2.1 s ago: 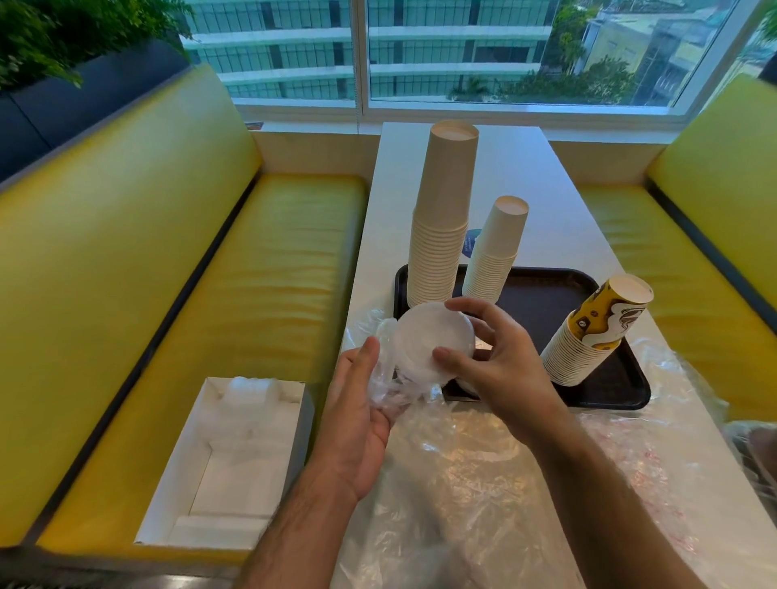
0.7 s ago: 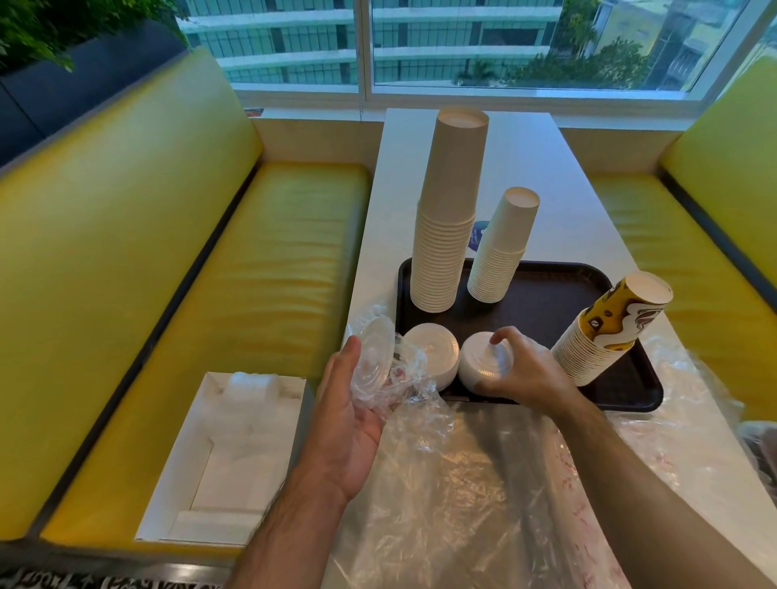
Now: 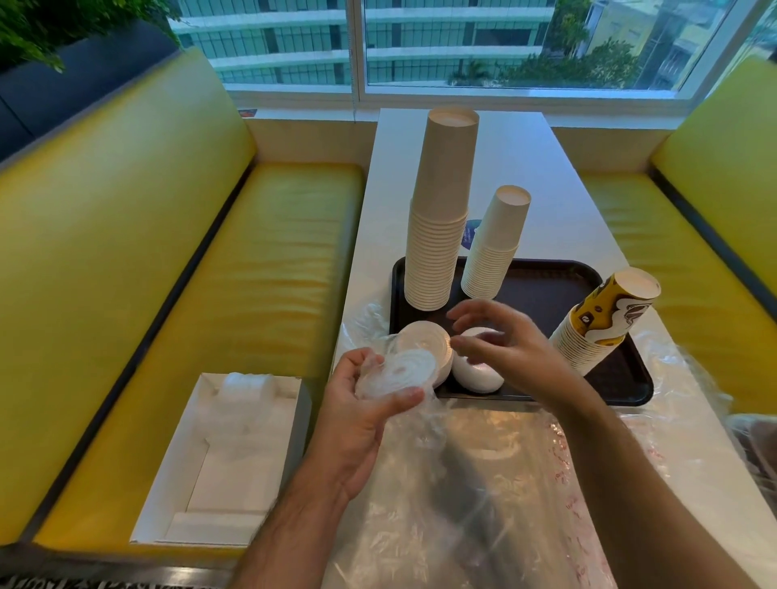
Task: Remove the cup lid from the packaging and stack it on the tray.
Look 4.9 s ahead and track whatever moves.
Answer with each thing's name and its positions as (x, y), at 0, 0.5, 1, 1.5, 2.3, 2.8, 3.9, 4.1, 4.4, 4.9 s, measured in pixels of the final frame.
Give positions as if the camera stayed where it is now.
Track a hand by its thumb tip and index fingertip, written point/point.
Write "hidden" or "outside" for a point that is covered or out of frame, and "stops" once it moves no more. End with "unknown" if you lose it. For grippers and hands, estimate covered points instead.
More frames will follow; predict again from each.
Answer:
white cup lid: (401, 373) (425, 382) (493, 322) (484, 350) stops
clear plastic sleeve: (407, 407) (416, 411) (410, 410) (405, 408) (412, 417) (446, 399) (492, 413) (488, 431) (480, 446) (444, 466)
left hand: (425, 398)/(388, 354) (415, 390)/(394, 357) (385, 372)/(391, 363) (375, 375)/(386, 367) (378, 367)/(395, 365) (407, 341)/(433, 361) (488, 423)/(458, 361) (479, 470)/(441, 355) (457, 516)/(454, 379) (419, 561)/(401, 389)
right hand: (448, 340)/(447, 315) (426, 416)/(424, 373) (481, 350)/(502, 308) (472, 373)/(488, 335) (473, 369)/(500, 318) (492, 344)/(477, 334) (578, 415)/(565, 380) (572, 444)/(559, 402) (517, 428)/(497, 357) (494, 501)/(490, 376)

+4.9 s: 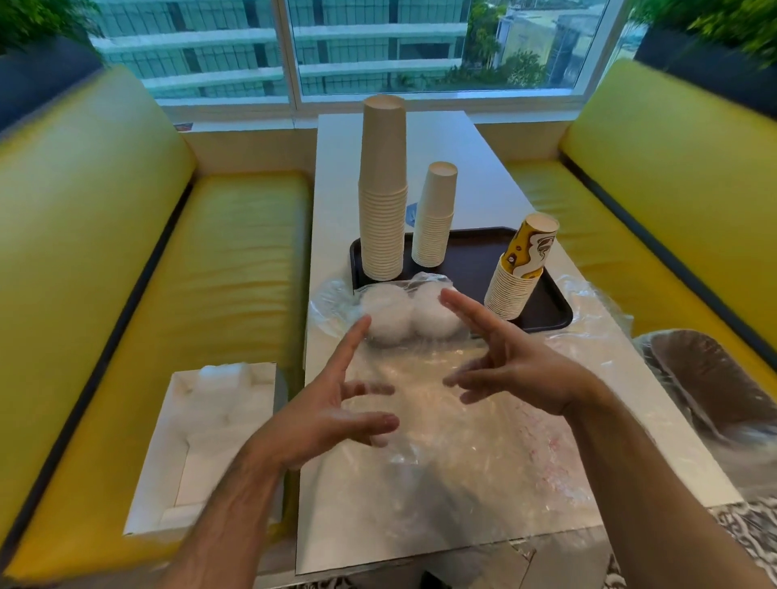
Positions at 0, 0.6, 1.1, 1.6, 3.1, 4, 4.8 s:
clear plastic sleeve: (413, 364) (502, 380) (588, 402) (578, 407) (565, 416) (549, 391) (549, 391)
left hand: (402, 432)/(371, 313) (473, 447)/(459, 334) (553, 419)/(535, 325) (560, 424)/(535, 334) (564, 360)/(556, 342) (554, 332)/(545, 318) (397, 339)/(390, 299)
right hand: (453, 384)/(440, 294) (552, 412)/(530, 310) (624, 415)/(597, 331) (591, 421)/(570, 372) (558, 477)/(544, 441) (579, 440)/(560, 417) (448, 340)/(436, 301)

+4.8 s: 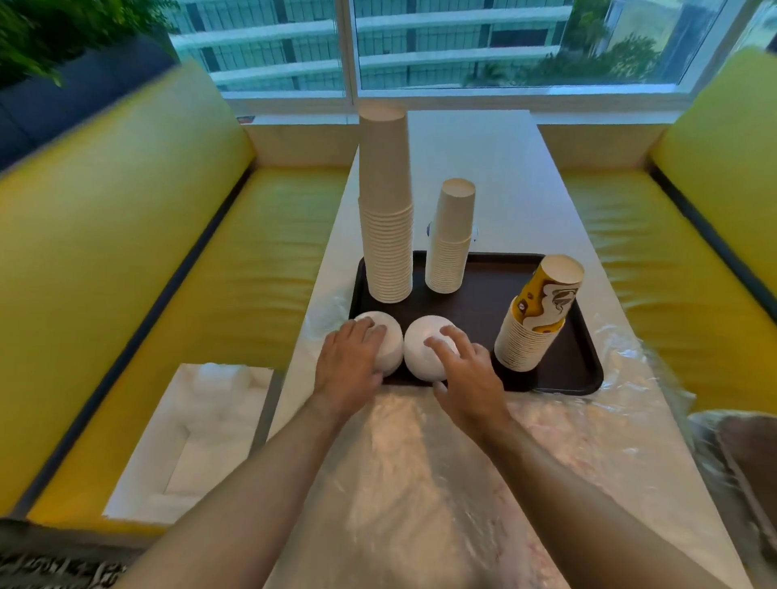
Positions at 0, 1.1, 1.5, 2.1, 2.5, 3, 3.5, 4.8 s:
white cup lid: (430, 339) (427, 304) (429, 307) (407, 313) hidden hidden hidden hidden
stack of white lids: (378, 342) (382, 313) stops
stack of white lids: (430, 347) (432, 316) (433, 311) (439, 313) stops
plastic-wrapped pack of small translucent lids: (222, 379) (222, 379) (222, 379) (222, 379) (222, 379) (219, 372) (171, 372) (186, 378)
left hand: (378, 374)/(378, 328) (383, 331)/(385, 289) (349, 346)/(348, 323) (187, 426)/(184, 401) (158, 451)/(123, 420) (170, 466)/(140, 435) (143, 393)/(152, 395) (161, 362)/(207, 352)
right hand: (435, 384)/(427, 338) (435, 341)/(426, 298) (425, 343)/(405, 308) (254, 383)/(241, 371) (190, 388)/(247, 364) (185, 376)/(240, 348) (164, 368)/(213, 343) (167, 407)/(194, 332)

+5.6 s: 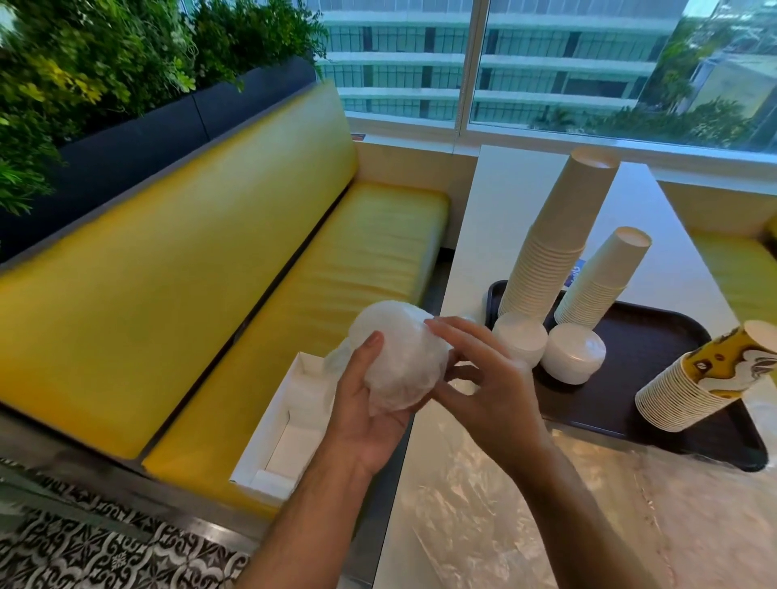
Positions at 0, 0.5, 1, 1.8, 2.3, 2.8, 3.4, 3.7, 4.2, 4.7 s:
plastic-wrapped pack of small translucent lids: (396, 352) (400, 348) (417, 351) (406, 336) (413, 341) (399, 333) (389, 328) (393, 329) (395, 320) (389, 324)
left hand: (395, 339)/(407, 331) (391, 337)/(409, 333) (413, 341)/(406, 334) (404, 335)/(428, 329) (426, 347)/(399, 321) (397, 327)/(402, 321) (396, 321)/(406, 326) (364, 309)/(407, 315) (383, 323)/(424, 324) (363, 334)/(397, 302)
right hand: (419, 381)/(428, 322) (407, 402)/(432, 330) (403, 403)/(422, 308) (425, 373)/(443, 315) (397, 388)/(420, 292) (415, 372)/(435, 320) (407, 362)/(425, 310) (414, 357)/(426, 303) (403, 374)/(403, 364) (433, 349)/(439, 318)

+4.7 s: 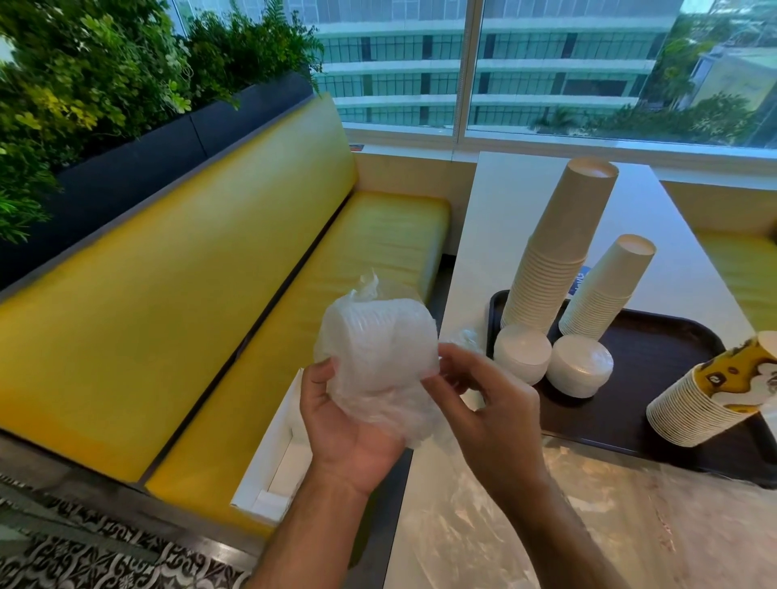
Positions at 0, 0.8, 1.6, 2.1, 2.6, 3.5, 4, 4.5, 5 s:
plastic-wrapped pack of small translucent lids: (380, 352) (393, 376) (405, 372) (407, 374) (413, 369) (408, 362) (397, 362) (400, 385) (404, 385)
small translucent lid: hidden hidden hidden hidden hidden (443, 336) (447, 328) (524, 389) (517, 403)
left hand: (352, 365)/(389, 326) (359, 400)/(401, 337) (435, 364)/(407, 333) (424, 358)/(413, 340) (427, 350)/(399, 326) (429, 350)/(393, 323) (428, 345)/(387, 324) (406, 368)/(391, 351) (405, 369)/(393, 351)
right hand: (428, 375)/(434, 342) (453, 350)/(432, 342) (450, 376)/(437, 353) (448, 367)/(436, 349) (447, 366)/(439, 347) (445, 365)/(446, 315) (449, 342)/(448, 308) (528, 406)/(520, 379) (520, 425)/(506, 405)

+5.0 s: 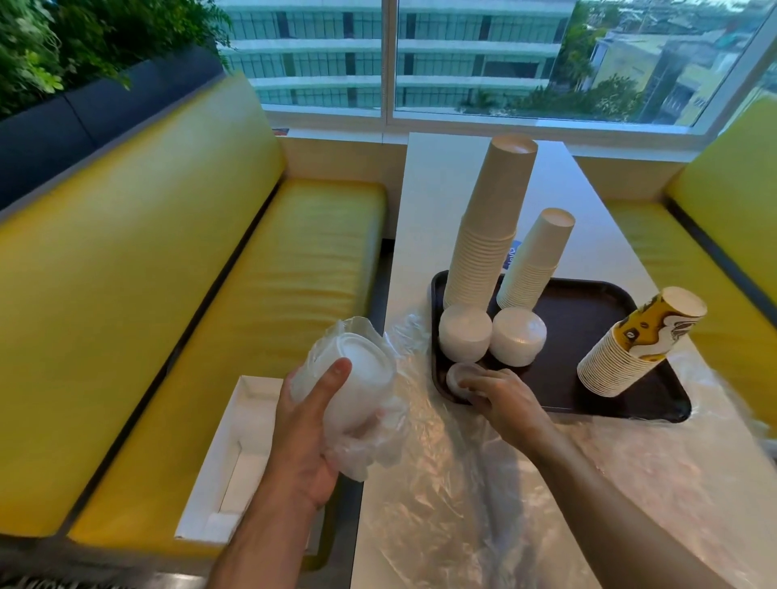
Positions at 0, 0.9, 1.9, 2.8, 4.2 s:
plastic-wrapped pack of small translucent lids: (348, 384) (359, 380) (391, 374) (389, 379) (358, 384)
small translucent lid: hidden hidden (415, 357) (442, 353) (458, 371)
left hand: (347, 368)/(335, 349) (365, 364)/(342, 346) (416, 368)/(377, 339) (424, 368)/(377, 338) (374, 369)/(344, 343)
right hand: (469, 401)/(455, 384) (516, 397)/(511, 382) (419, 380)/(411, 347) (446, 357)/(453, 311) (452, 385)/(448, 372)

